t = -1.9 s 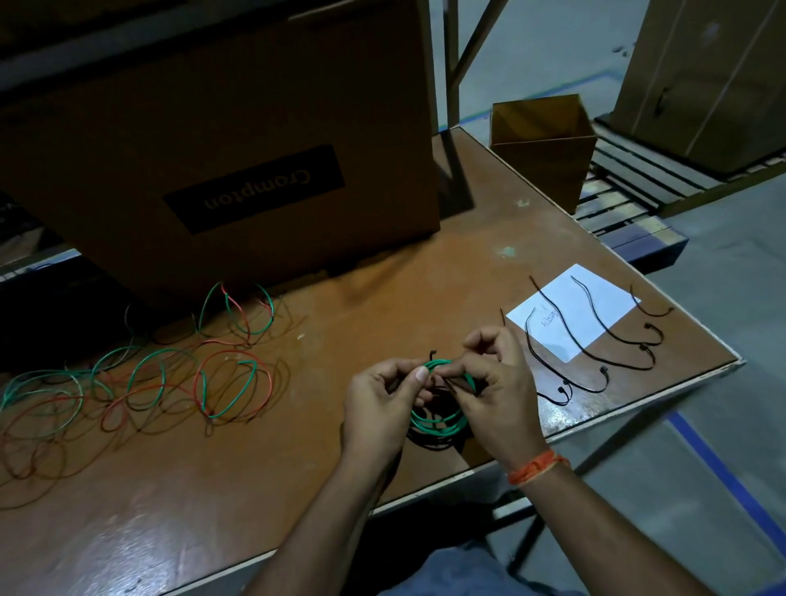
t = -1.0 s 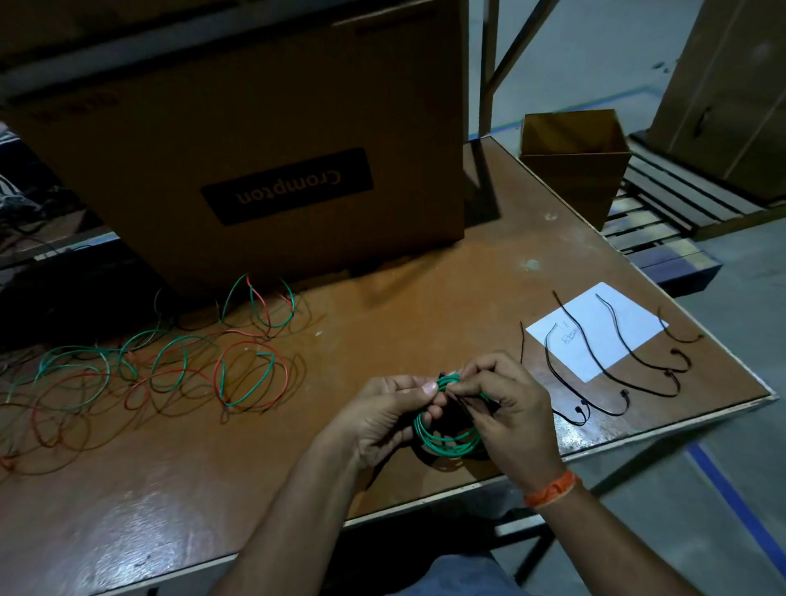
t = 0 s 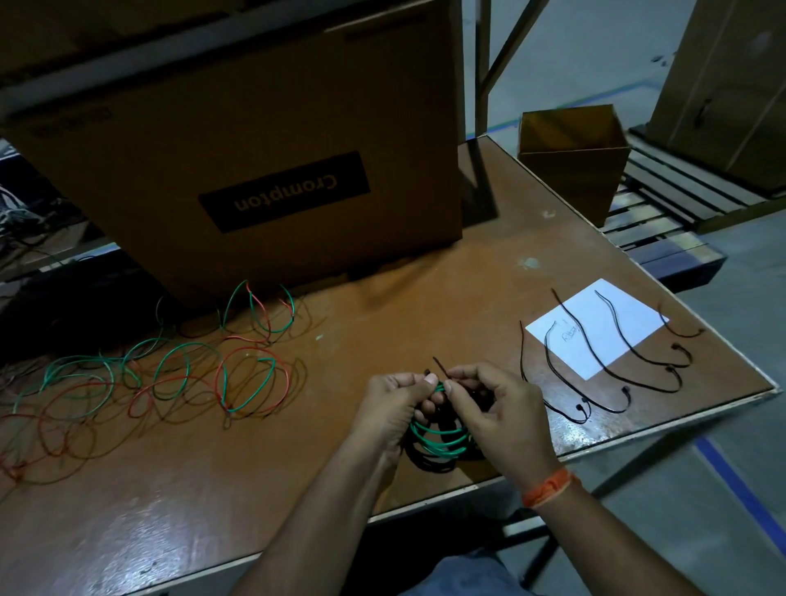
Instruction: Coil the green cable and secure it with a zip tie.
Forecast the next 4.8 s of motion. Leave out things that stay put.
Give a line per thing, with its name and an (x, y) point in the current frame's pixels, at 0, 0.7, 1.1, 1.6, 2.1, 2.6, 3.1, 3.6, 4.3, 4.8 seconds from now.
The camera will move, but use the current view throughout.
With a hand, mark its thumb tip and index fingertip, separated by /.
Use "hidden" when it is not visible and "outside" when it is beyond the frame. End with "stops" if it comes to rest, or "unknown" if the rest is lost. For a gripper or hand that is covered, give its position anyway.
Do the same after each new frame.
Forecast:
coiled green cable: (440, 423) (437, 427) (435, 433) (438, 438) (438, 439) (438, 439) (440, 442) (448, 446) (453, 453) (446, 441)
black zip tie: (441, 372) (445, 384) (440, 388) (440, 388) (441, 391) (439, 389) (441, 390) (440, 389) (447, 389) (449, 369)
left hand: (436, 379)/(441, 399) (439, 384)/(442, 396) (438, 389)/(440, 399) (437, 390)/(440, 407) (438, 391)/(443, 409) (439, 391)/(443, 407) (439, 389)/(444, 411) (445, 390)/(452, 408) (444, 406)/(453, 424) (438, 389)/(450, 401)
right hand: (450, 385)/(449, 376) (461, 388)/(452, 378) (457, 392)/(446, 383) (458, 393)/(448, 387) (456, 394)/(447, 386) (456, 394)/(447, 386) (456, 393)/(445, 387) (448, 387)/(443, 388) (437, 371)/(449, 388) (455, 326)/(448, 340)

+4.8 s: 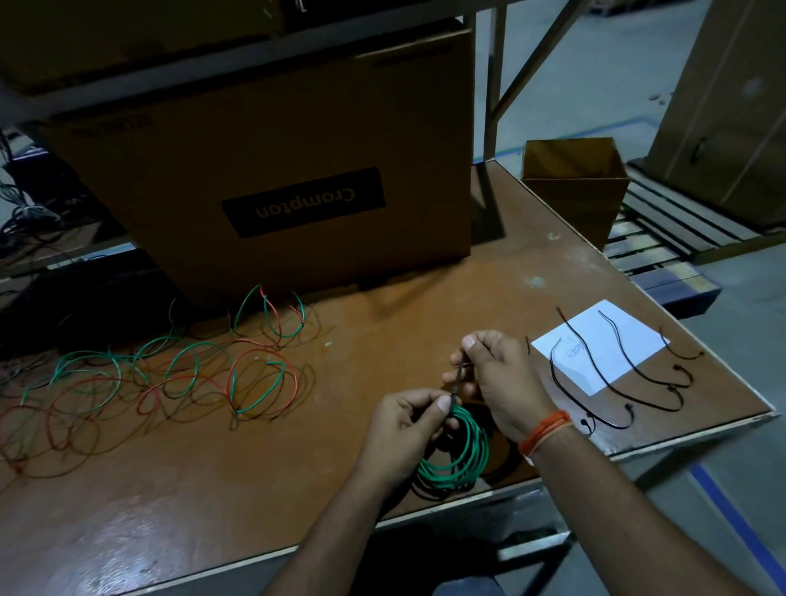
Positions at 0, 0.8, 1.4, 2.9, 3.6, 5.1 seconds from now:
coiled green cable: (454, 449) (437, 436) (408, 415) (424, 308) (431, 307) (442, 287)
black zip tie: (459, 379) (452, 367) (419, 346) (452, 287) (458, 283) (495, 283)
left hand: (448, 397)/(460, 409) (447, 387)/(445, 400) (417, 369)/(420, 381) (412, 275)/(415, 276) (435, 309)/(421, 278) (358, 347)/(357, 336)
right hand: (466, 336)/(459, 350) (467, 323)/(459, 334) (415, 306)/(417, 323) (439, 293)/(448, 298) (460, 301)/(460, 294) (393, 319)/(389, 312)

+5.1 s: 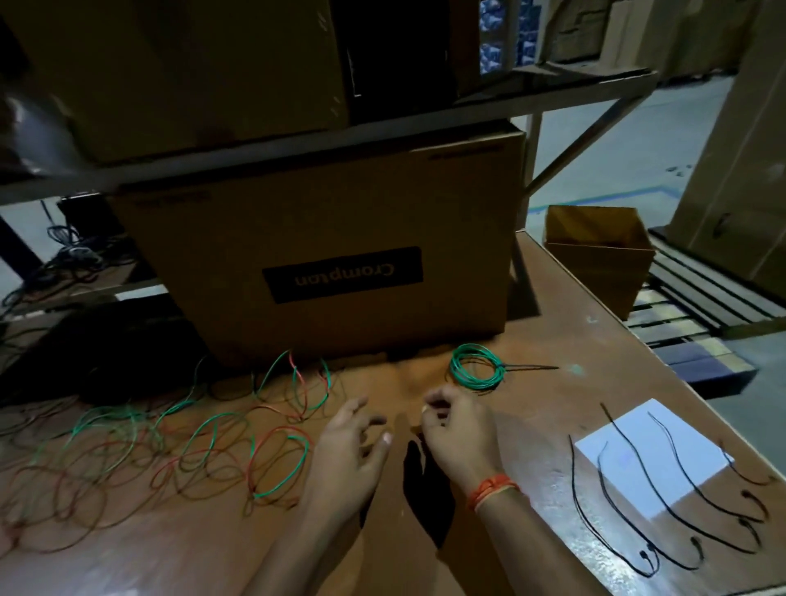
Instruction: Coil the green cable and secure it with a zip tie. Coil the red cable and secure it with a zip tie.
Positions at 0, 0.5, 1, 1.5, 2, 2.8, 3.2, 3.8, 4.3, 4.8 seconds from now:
red cable: (166, 473) (166, 473) (166, 473) (121, 489) (99, 506) outside outside outside outside outside
left hand: (389, 435)/(388, 420) (413, 448)/(415, 434) (269, 495)/(276, 478) (107, 550)/(114, 544) (101, 560)/(100, 508) outside outside outside outside/(10, 586) outside
right hand: (427, 405)/(422, 396) (478, 386)/(477, 364) (310, 464)/(310, 452) (187, 522)/(188, 515) outside (241, 565)/(219, 565) outside outside outside (129, 565)/(110, 583)

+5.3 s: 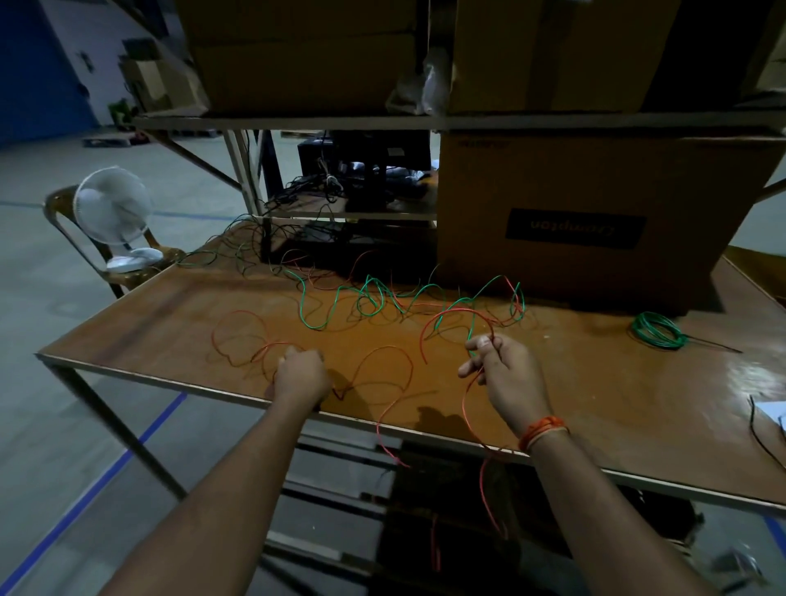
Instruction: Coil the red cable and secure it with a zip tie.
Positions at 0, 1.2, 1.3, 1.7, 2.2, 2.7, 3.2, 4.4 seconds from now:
red cable: (399, 393) (496, 359) (495, 354) (455, 351) (496, 366) (478, 392) (479, 298) (481, 337)
left hand: (318, 376)/(315, 366) (447, 320)/(456, 349) (447, 304)/(453, 331) (430, 287)/(455, 299) (480, 343)/(484, 371) (463, 336)/(478, 370) (427, 271)/(426, 292) (446, 293)/(460, 315)
right hand: (486, 336)/(469, 344) (495, 346)/(478, 355) (487, 352)/(473, 370) (463, 409)/(468, 427) (510, 360)/(513, 337) (489, 356)/(498, 389) (535, 297)/(519, 315) (476, 344)/(471, 339)

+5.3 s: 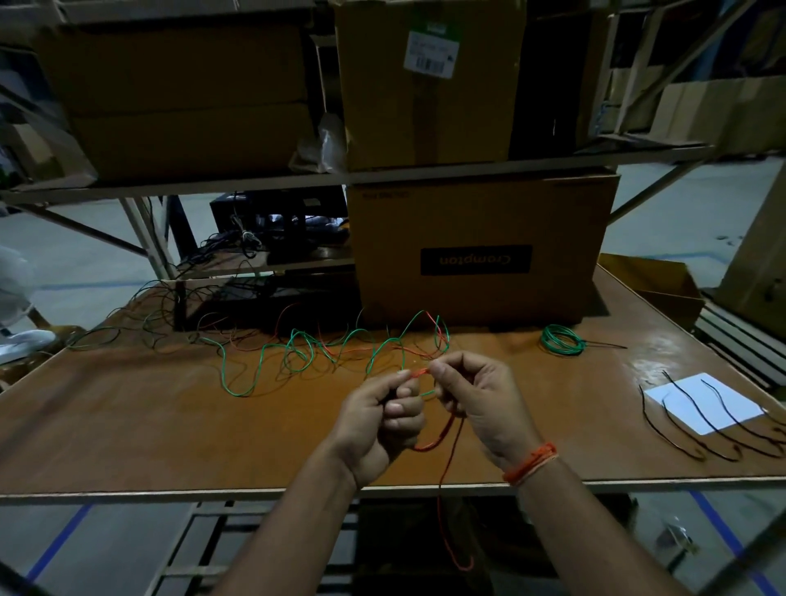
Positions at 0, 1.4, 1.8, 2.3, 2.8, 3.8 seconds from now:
red cable: (430, 410) (418, 398) (423, 403) (426, 389) (420, 393) (344, 343)
left hand: (407, 369)/(403, 392) (388, 355)/(403, 382) (400, 369)/(419, 391) (395, 358)/(442, 369) (396, 358)/(398, 378) (316, 326)/(315, 333)
right hand: (435, 366)/(430, 371) (428, 367)/(421, 360) (434, 366)/(427, 368) (444, 361)/(434, 359) (435, 366)/(430, 364) (445, 414)/(439, 407)

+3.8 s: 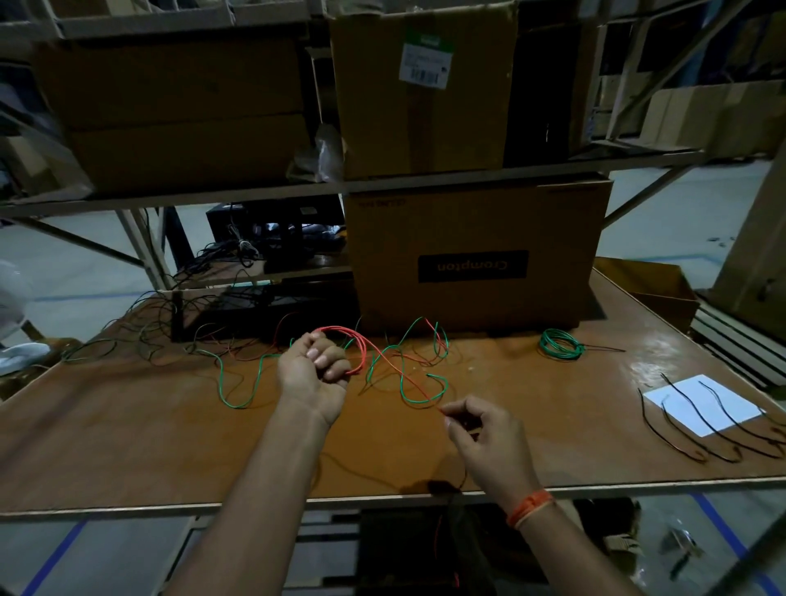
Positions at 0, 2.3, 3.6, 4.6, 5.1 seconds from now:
red cable: (344, 353) (411, 377) (433, 454) (415, 438) (389, 392)
left hand: (315, 336)/(315, 343) (381, 346)/(393, 369) (411, 400)/(425, 437) (395, 392)/(402, 425) (357, 363)/(350, 374)
right hand: (446, 422)/(440, 415) (483, 470)/(481, 486) (499, 378)/(481, 389) (435, 402)/(418, 392) (441, 441)/(436, 423)

